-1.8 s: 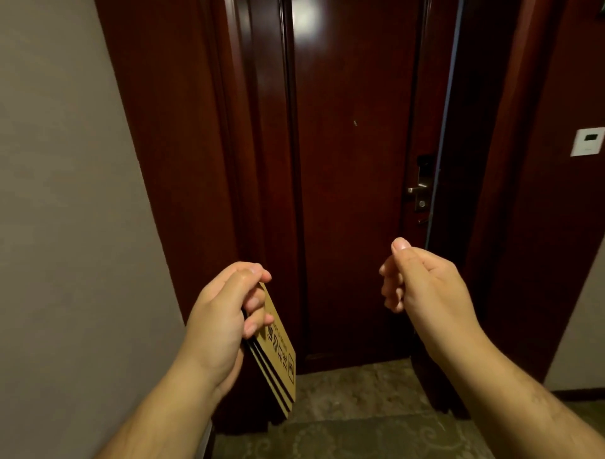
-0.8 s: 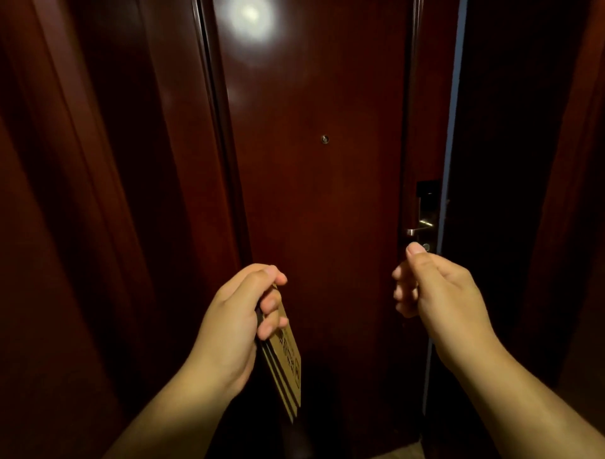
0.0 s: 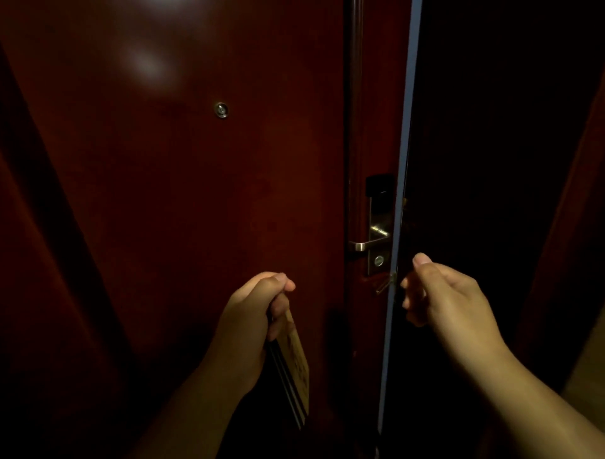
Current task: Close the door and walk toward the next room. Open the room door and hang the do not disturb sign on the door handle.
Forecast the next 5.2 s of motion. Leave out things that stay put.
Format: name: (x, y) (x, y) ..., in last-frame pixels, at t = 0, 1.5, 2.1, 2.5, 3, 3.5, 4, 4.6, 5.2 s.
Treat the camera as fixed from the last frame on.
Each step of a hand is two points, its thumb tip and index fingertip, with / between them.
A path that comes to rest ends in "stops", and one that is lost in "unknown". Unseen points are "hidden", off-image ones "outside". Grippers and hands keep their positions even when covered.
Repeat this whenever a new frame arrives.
dark red wooden door: (236, 227) (300, 201) (303, 209) (295, 213) (267, 211) (239, 200) (206, 196) (162, 199) (124, 203)
tan do not disturb sign: (296, 360) (342, 279) (341, 272) (335, 259) (310, 253) hidden hidden hidden (185, 217)
bunch of tan door hanger signs: (289, 369) (338, 278) (336, 273) (330, 261) (304, 257) (279, 239) (252, 227) (212, 224) (184, 219)
left hand: (284, 279)/(297, 293) (356, 232)/(369, 260) (353, 232)/(361, 257) (340, 223)/(347, 247) (316, 216)/(326, 233) (287, 207)/(295, 219) (249, 201)/(259, 210) (208, 201)/(219, 210) (165, 204)/(177, 210)
right hand: (421, 256)/(399, 287) (387, 228)/(376, 245) (378, 223)/(368, 241) (362, 218)/(355, 233) (336, 208)/(330, 220) (302, 200)/(297, 209) (261, 194)/(258, 204) (215, 194)/(216, 203) (171, 196)/(171, 204)

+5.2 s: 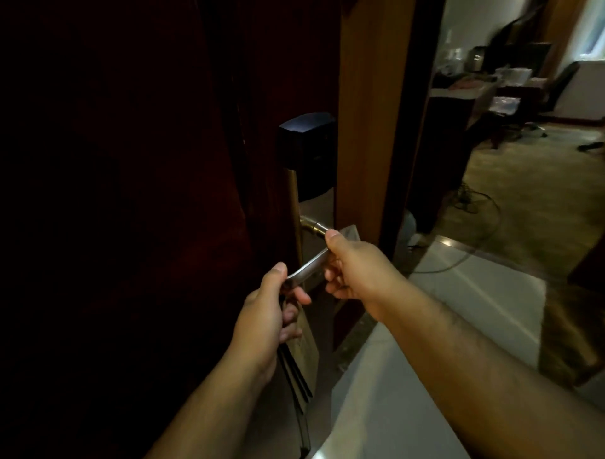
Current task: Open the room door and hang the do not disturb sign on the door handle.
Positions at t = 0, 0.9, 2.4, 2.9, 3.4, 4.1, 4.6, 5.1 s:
dark red wooden door: (175, 227) (152, 268) (98, 301) stops
tan do not disturb sign: (304, 350) (305, 327) (324, 348) (313, 300) (298, 301) (318, 282) (330, 266) (314, 264)
bunch of tan door hanger signs: (295, 360) (301, 338) (344, 405) (314, 405) (288, 405) (309, 380) (326, 346) (329, 338)
left hand: (279, 264)/(308, 297) (264, 248)/(289, 275) (238, 345)/(280, 313) (232, 343)/(256, 311) (214, 338)/(245, 312) (247, 311)/(266, 296) (271, 284)/(285, 276) (276, 268)/(291, 275)
right hand: (329, 229)/(318, 255) (319, 221)/(307, 248) (347, 388)/(308, 316) (326, 314)/(311, 278) (309, 297)/(298, 290) (327, 281)/(319, 278) (336, 250)/(327, 254) (327, 253)/(327, 262)

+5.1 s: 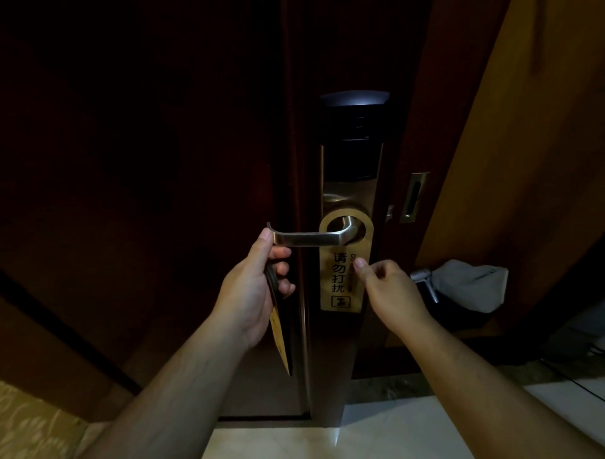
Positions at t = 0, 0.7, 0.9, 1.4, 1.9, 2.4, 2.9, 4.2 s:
dark red wooden door: (199, 199) (197, 199) (194, 194) (199, 187) (226, 183) (221, 188) (206, 196) outside
bunch of tan door hanger signs: (279, 322) (277, 321) (270, 312) (273, 308) (246, 302) (215, 346) outside outside
left hand: (267, 234)/(289, 251) (273, 217)/(296, 248) (276, 220)/(294, 239) (277, 221)/(297, 242) (284, 221)/(292, 264) (266, 263)/(275, 315) (206, 364)/(212, 430) unknown
right hand: (359, 259)/(363, 269) (349, 208)/(327, 234) (348, 211)/(327, 236) (345, 213)/(322, 240) (346, 220)/(328, 240) (342, 263)/(321, 284) (321, 380)/(293, 389) unknown

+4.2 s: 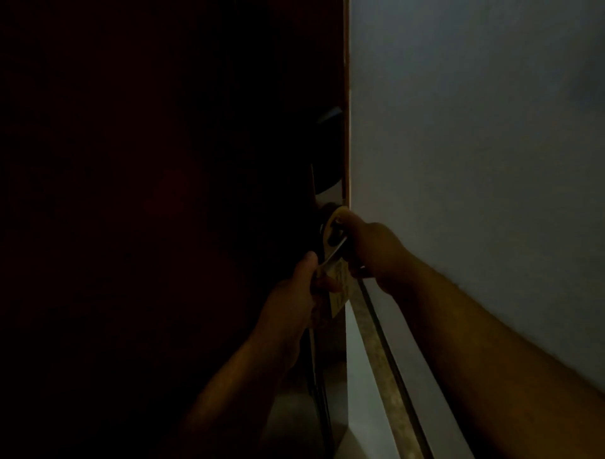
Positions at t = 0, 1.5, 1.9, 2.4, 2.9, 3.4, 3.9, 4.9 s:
right hand: (341, 208)/(335, 240) outside unknown

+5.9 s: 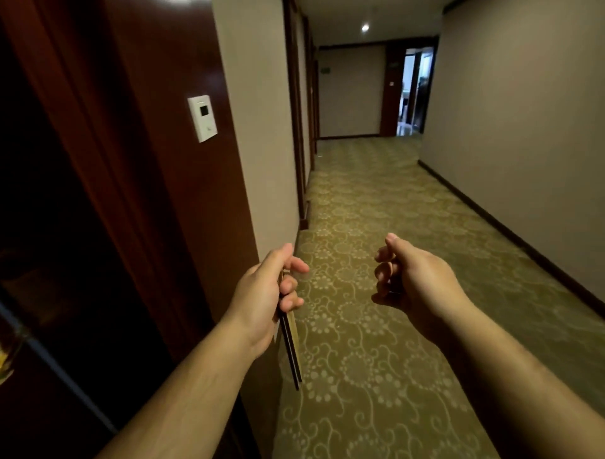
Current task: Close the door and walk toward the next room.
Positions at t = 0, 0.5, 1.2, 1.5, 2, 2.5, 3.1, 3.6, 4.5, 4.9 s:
bunch of tan door hanger signs: (289, 333) (305, 242) (326, 182) (337, 163) (334, 153) (329, 140) (334, 128) (328, 125) (327, 116) (329, 115)
left hand: (289, 246)/(304, 268) (305, 184)/(318, 199) (322, 146)/(327, 155) (331, 131)/(338, 138) (330, 129)/(335, 134) (327, 122)/(332, 126) (331, 113)/(335, 117) (325, 111)/(328, 115) (325, 105)/(328, 108) (326, 105)/(329, 107)
right hand: (386, 233)/(373, 255) (376, 173)/(365, 191) (377, 135)/(368, 147) (381, 123)/(374, 134) (369, 117)/(363, 126) (357, 114)/(352, 121) (351, 109)/(348, 114) (345, 105)/(342, 109) (341, 101)/(340, 104) (342, 101)/(340, 105)

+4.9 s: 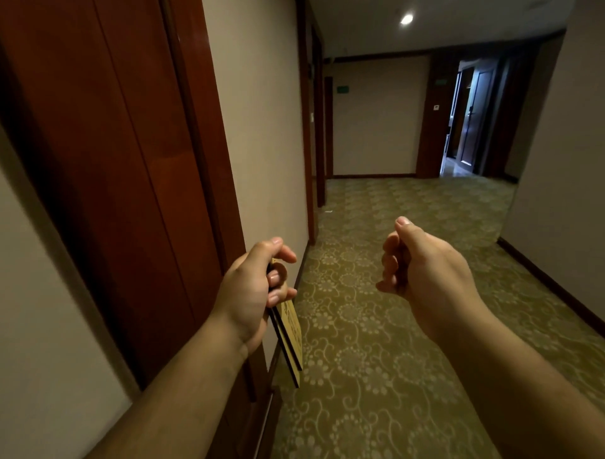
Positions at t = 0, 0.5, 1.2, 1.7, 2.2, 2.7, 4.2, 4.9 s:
bunch of tan door hanger signs: (287, 326) (289, 222) (322, 168) (325, 164) (319, 156) (325, 153) (344, 132) (344, 132)
left hand: (276, 240)/(293, 259) (287, 177)/(295, 187) (316, 142)/(321, 149) (322, 143)/(326, 149) (318, 139)/(322, 142) (324, 138)/(327, 141) (344, 120)/(345, 123) (343, 121)/(345, 125)
right hand: (399, 217)/(384, 247) (355, 160)/(346, 177) (361, 137)/(356, 147) (354, 136)/(350, 144) (345, 133)/(341, 140) (348, 132)/(345, 139) (360, 117)/(358, 121) (358, 120)/(356, 124)

